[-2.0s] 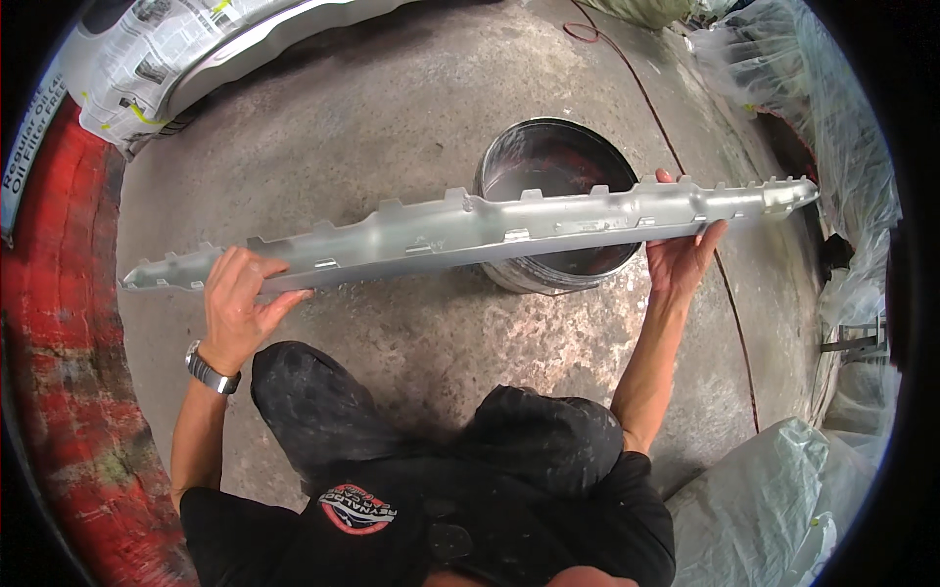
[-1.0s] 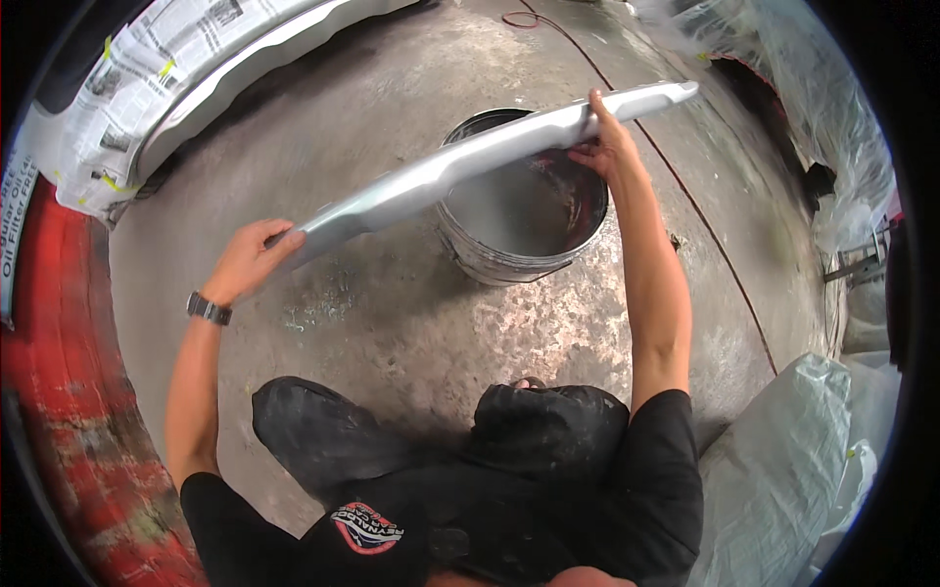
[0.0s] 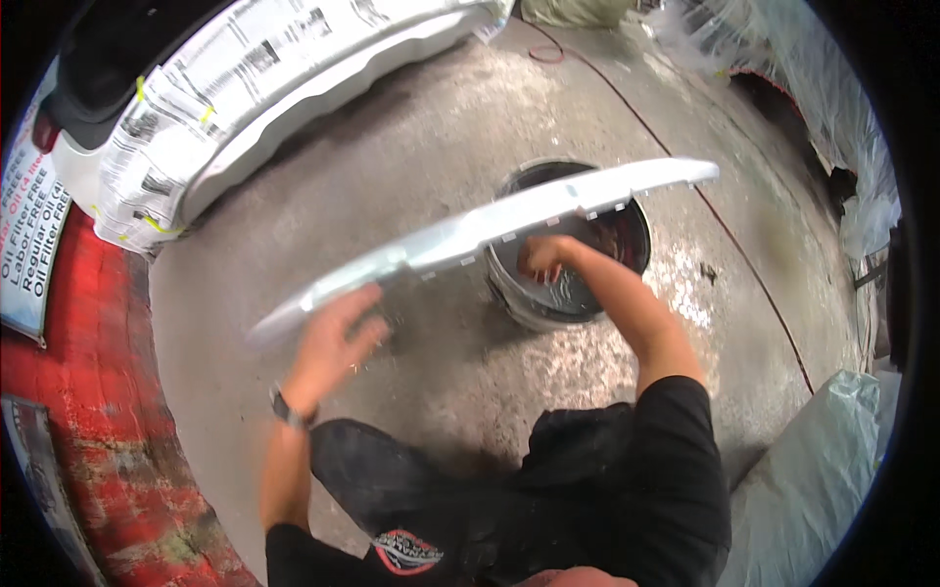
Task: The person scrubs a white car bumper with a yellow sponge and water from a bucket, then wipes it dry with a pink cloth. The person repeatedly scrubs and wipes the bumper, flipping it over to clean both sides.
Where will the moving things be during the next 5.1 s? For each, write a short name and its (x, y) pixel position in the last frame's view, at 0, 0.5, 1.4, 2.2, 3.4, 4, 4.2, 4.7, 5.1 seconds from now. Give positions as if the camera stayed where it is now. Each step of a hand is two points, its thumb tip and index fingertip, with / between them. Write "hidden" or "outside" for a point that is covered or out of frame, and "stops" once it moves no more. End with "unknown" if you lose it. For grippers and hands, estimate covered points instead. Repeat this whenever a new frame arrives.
pink cloth: hidden hidden hidden (592, 228) (578, 251) (560, 277) (564, 268) (572, 252) (555, 298)
left hand: (381, 330)/(375, 294) (430, 390)/(425, 360) (456, 380)/(451, 351) (582, 248)/(582, 218) (582, 218)/(595, 218) (589, 287)/(579, 274) (571, 294)/(554, 281) (571, 263)/(568, 239) (591, 300)/(576, 293)
right hand: (526, 274)/(523, 275) (534, 294)/(536, 286) (564, 288)/(560, 281) (620, 205)/(634, 189) (591, 271)/(583, 242) (582, 256)/(580, 231) (567, 262)/(571, 235) (581, 250)/(591, 218) (580, 259)/(577, 237)

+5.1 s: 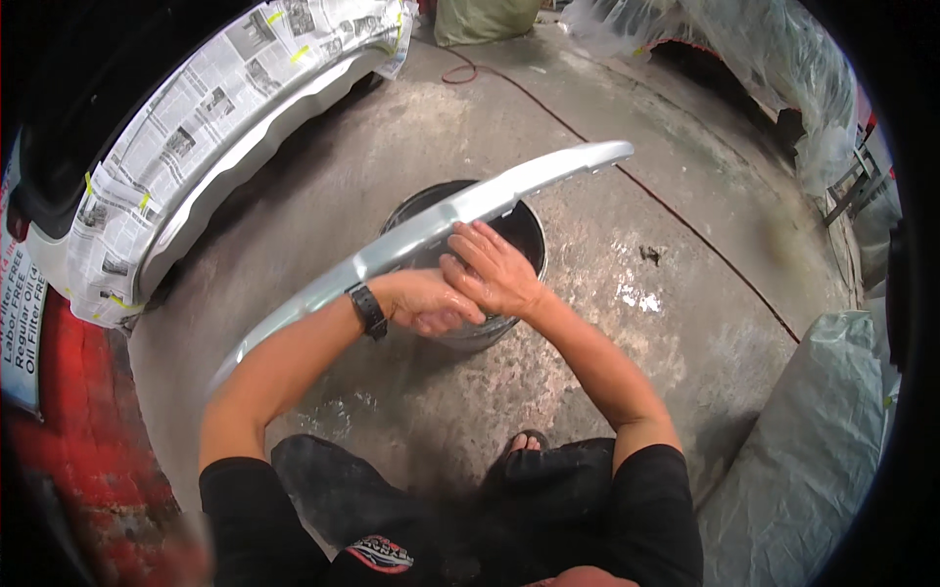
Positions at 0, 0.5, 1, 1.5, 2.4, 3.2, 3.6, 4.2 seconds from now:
pink cloth: (438, 321) (467, 255) (469, 247) (448, 248) (298, 340) (277, 335) (312, 347) (321, 369)
left hand: (476, 317)/(458, 313) (457, 253)/(455, 230) (459, 236)/(479, 216) (439, 235)/(459, 217) (316, 334)/(319, 324) (260, 332)/(284, 319) (296, 356)/(300, 329) (311, 373)/(307, 320)
right hand: (461, 279)/(448, 259) (471, 254)/(475, 245) (455, 268)/(458, 270) (428, 274)/(438, 275) (221, 317)/(240, 300) (276, 340)/(283, 328) (317, 332)/(327, 334) (292, 326)/(301, 324)

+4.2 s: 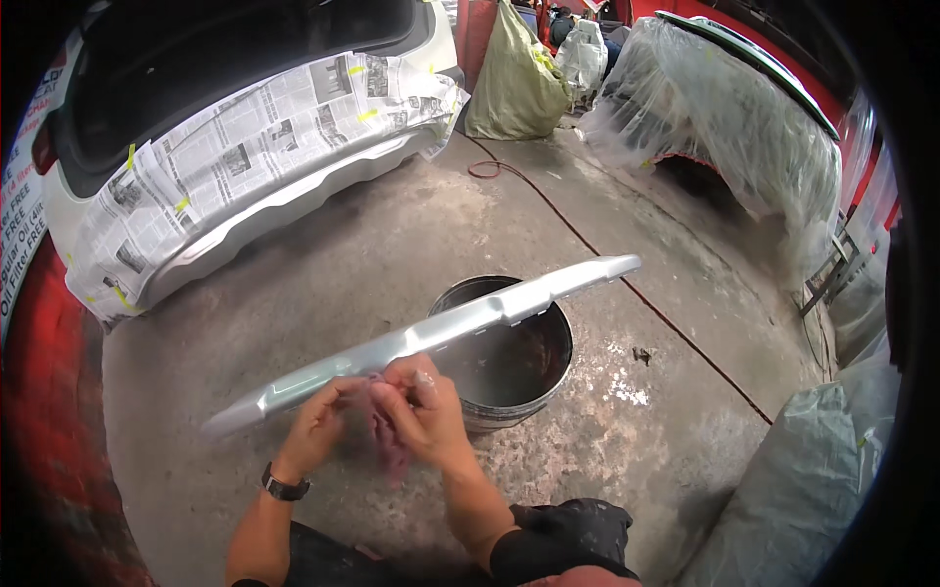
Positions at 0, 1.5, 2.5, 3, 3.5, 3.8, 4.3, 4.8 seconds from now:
long silver-white bumper trim: (441, 329) (477, 313) (452, 320) (467, 349) (440, 383) (428, 386) (389, 317) (414, 263)
pink cloth: (386, 429) (556, 410) (465, 311) (539, 267) (539, 249) (536, 254) (428, 279) (325, 366)
left hand: (365, 431)/(364, 380) (406, 367)/(388, 346) (319, 424)/(307, 435) (208, 515)/(199, 526) (183, 551)/(178, 555) (185, 548)/(181, 554) (220, 485)/(216, 496) (282, 398)/(277, 415)
right hand: (376, 383)/(386, 383) (568, 404)/(548, 386) (484, 282)/(453, 287) (570, 227)/(542, 233) (555, 225)/(545, 222) (544, 229)/(528, 232) (437, 255)/(404, 277) (310, 358)/(300, 374)

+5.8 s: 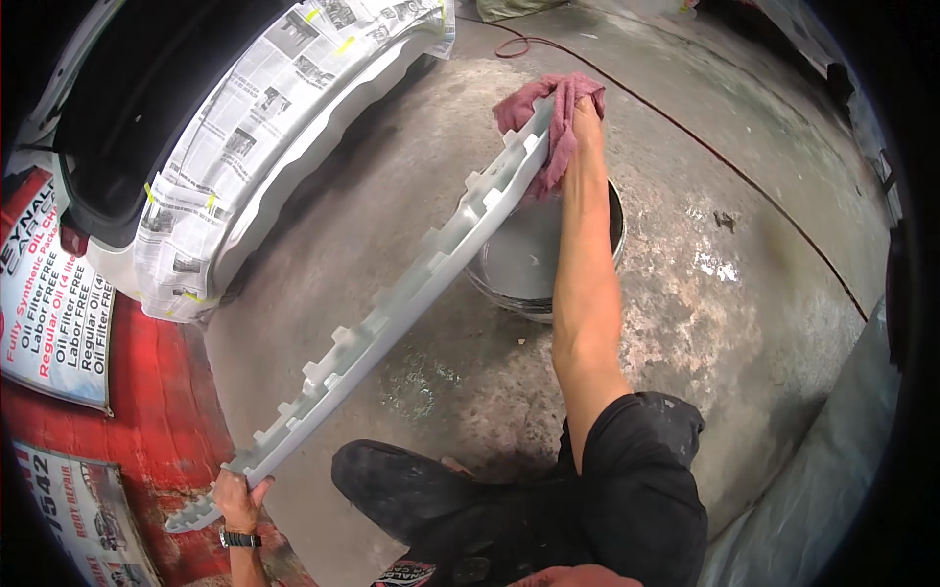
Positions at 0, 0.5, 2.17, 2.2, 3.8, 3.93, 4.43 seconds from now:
long silver-white bumper trim: (416, 291) (407, 264) (372, 213) (371, 213) (372, 203) (417, 190) (431, 182)
pink cloth: (558, 117) (493, 159) (398, 246) (396, 246) (481, 108) (522, 83) (559, 92)
left hand: (270, 481)/(244, 482) (297, 454)/(269, 458) (316, 389)/(319, 367) (322, 391)/(320, 366) (322, 440)/(311, 412) (323, 466)/(309, 431) (312, 464)/(276, 418)
right hand: (575, 76)/(553, 88) (510, 119)/(461, 141) (383, 237)/(370, 253) (384, 236)/(369, 250) (440, 118)/(438, 96) (543, 71)/(520, 46) (579, 63)/(562, 54)

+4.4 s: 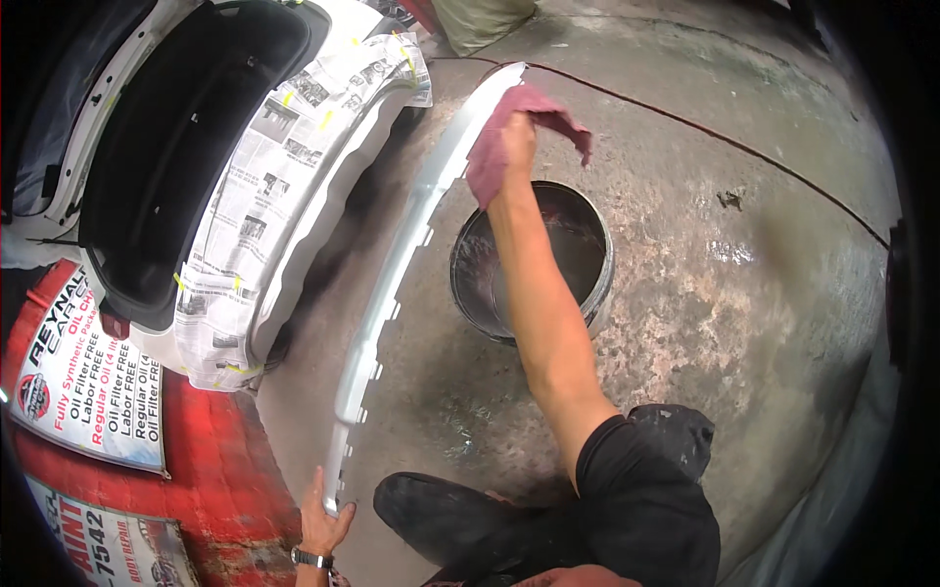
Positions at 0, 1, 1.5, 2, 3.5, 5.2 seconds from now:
long silver-white bumper trim: (404, 249) (374, 251) (413, 279) (446, 286) (385, 310) (385, 248)
pink cloth: (507, 129) (424, 343) (457, 235) (542, 147) (419, 272) (370, 307)
left hand: (351, 507)/(314, 469) (359, 428)/(327, 414) (374, 420)/(342, 405) (331, 493)/(298, 484) (374, 420)/(335, 399) (364, 414)/(324, 337)
right hand: (518, 93)/(499, 89) (379, 320)/(384, 322) (439, 207)/(424, 229) (536, 118)/(518, 127) (392, 278)/(387, 297) (350, 316)/(345, 315)

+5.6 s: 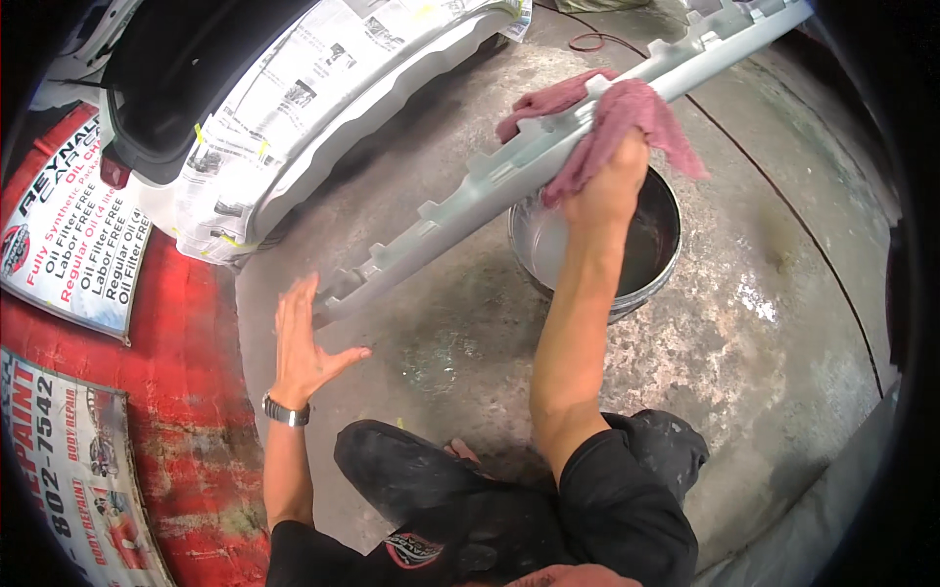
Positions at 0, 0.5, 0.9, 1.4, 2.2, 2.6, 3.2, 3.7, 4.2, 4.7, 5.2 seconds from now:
long silver-white bumper trim: (529, 161) (506, 167) (475, 136) (528, 184) (489, 148) (564, 160) (542, 207) (514, 261) (465, 159) (479, 255) (519, 259)
pink cloth: (609, 125) (584, 116) (424, 244) (641, 115) (464, 218) (551, 216) (654, 150) (647, 162) (437, 295) (600, 232) (364, 290)
left hand: (372, 352)/(320, 278) (389, 320)/(373, 280) (396, 300)/(383, 268) (328, 375)/(313, 340) (355, 310)/(342, 252) (357, 332)/(355, 276) (325, 395)/(310, 363) (352, 425)/(325, 391) (372, 371)/(379, 331) (374, 381)/(390, 361) (372, 351)/(386, 351)
right hand: (631, 104)/(584, 106) (586, 107)/(556, 112) (403, 237)/(394, 242) (659, 84)/(627, 69) (452, 208)/(440, 205) (557, 192)/(522, 185) (676, 131)/(627, 117) (658, 139)/(625, 145) (416, 302)/(407, 309) (659, 256)/(621, 201) (355, 317)/(353, 307)

